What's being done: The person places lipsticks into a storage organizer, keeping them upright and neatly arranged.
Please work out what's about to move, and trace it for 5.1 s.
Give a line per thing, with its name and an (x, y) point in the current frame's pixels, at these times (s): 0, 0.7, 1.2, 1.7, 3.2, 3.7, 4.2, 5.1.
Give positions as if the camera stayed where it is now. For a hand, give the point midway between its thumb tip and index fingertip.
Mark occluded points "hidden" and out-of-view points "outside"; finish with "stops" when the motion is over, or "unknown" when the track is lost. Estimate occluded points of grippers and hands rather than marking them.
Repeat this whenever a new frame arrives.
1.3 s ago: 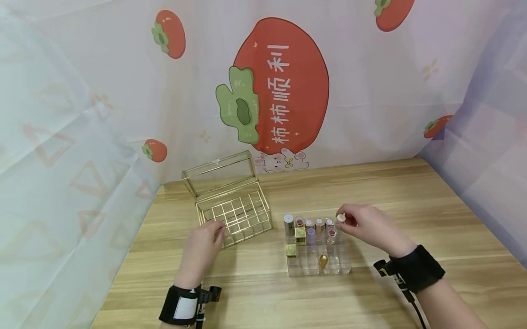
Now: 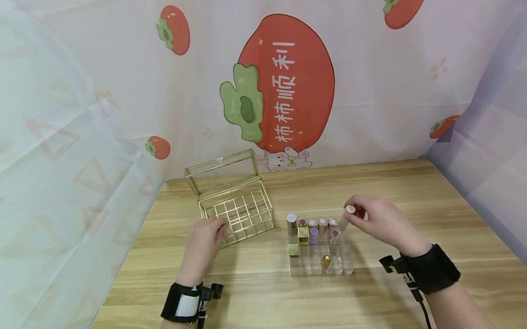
slim cream lipstick tube: (346, 218) (345, 199) (328, 201) hidden (299, 219) (278, 214) (253, 204) (217, 200)
left hand: (223, 227) (231, 215) (252, 215) (276, 216) (284, 218) (270, 207) (244, 196) (207, 192)
right hand: (343, 215) (345, 195) (336, 199) unknown

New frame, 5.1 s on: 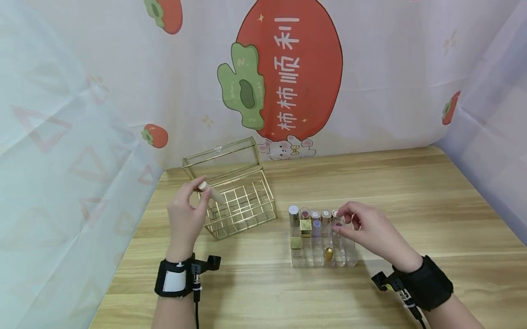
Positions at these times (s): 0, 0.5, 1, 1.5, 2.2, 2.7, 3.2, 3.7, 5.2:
slim cream lipstick tube: (212, 193) (203, 194) (205, 197) (207, 203) (210, 204) stops
clear square lipstick with pink end: (338, 228) (337, 228) (337, 229) (337, 229) (337, 228) (337, 228) (338, 222) (336, 217) (300, 222)
left hand: (202, 184) (196, 185) (201, 190) (203, 196) (204, 198) (203, 198) (204, 199) (210, 195) (293, 223)
right hand: (333, 225) (334, 227) (334, 228) (334, 227) (334, 228) (334, 227) (336, 221) (336, 215) (306, 223)

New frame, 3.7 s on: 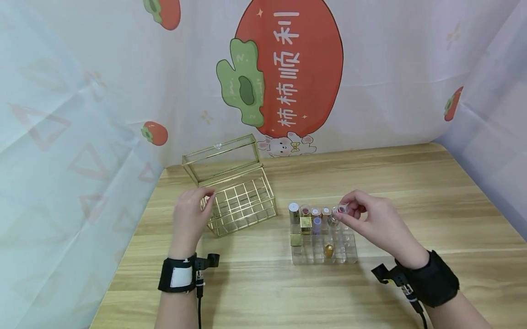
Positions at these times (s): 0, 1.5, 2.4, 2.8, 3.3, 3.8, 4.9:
clear square lipstick with pink end: (337, 215) (300, 220) (298, 218) (294, 213) (272, 201) (256, 194) (222, 191)
left hand: (209, 193) (293, 221) (299, 223) (291, 215) (274, 204) (258, 195) (221, 189)
right hand: (336, 213) (306, 221) (299, 223) (307, 217) (319, 209) (328, 207) (329, 217)

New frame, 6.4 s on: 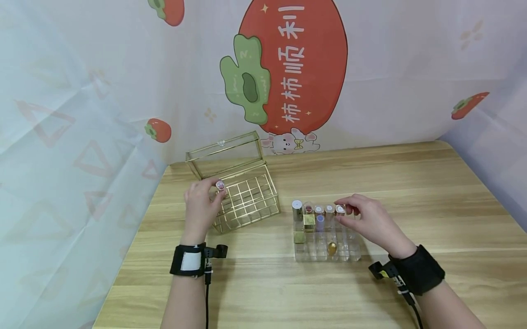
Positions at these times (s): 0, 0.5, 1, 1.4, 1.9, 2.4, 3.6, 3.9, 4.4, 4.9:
silver lipstick with clear cap: (339, 214) (340, 214) (340, 214) (339, 214) (340, 213) (342, 206) (329, 195) (322, 199) (309, 208) (305, 210)
left hand: (219, 188) (220, 190) (220, 190) (221, 192) (221, 193) (216, 189) (252, 195) (267, 199) (289, 210) (289, 209)
right hand: (333, 213) (333, 213) (332, 212) (333, 212) (334, 211) (338, 203) (339, 198) (332, 203) (318, 213) (315, 216)

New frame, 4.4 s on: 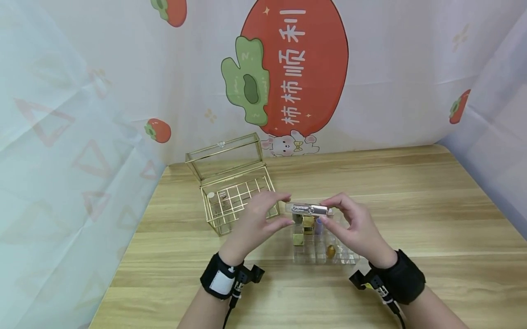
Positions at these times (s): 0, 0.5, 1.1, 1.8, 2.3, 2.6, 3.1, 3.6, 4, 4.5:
silver lipstick with clear cap: (309, 209) (306, 212) (303, 212) (288, 201) (265, 187) (251, 184) (238, 185) (232, 187) (230, 189) (230, 192)
left hand: (289, 211) (289, 211) (287, 206) (276, 196) (257, 186) (245, 182) (233, 181) (227, 182) (226, 183) (227, 186)

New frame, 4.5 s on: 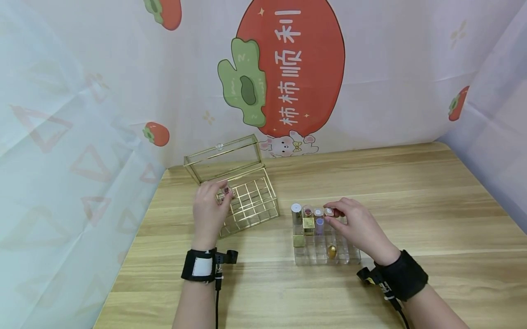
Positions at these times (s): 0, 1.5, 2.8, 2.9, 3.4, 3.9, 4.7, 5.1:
silver lipstick with clear cap: (329, 216) (329, 214) (333, 196) (332, 196) (318, 199) (303, 206) (297, 201) (278, 191)
left hand: (226, 188) (225, 189) (229, 192) (232, 193) (252, 195) (279, 205) (279, 198) (260, 188)
right hand: (322, 214) (322, 213) (337, 192) (336, 192) (325, 198) (312, 206) (304, 204) (310, 204)

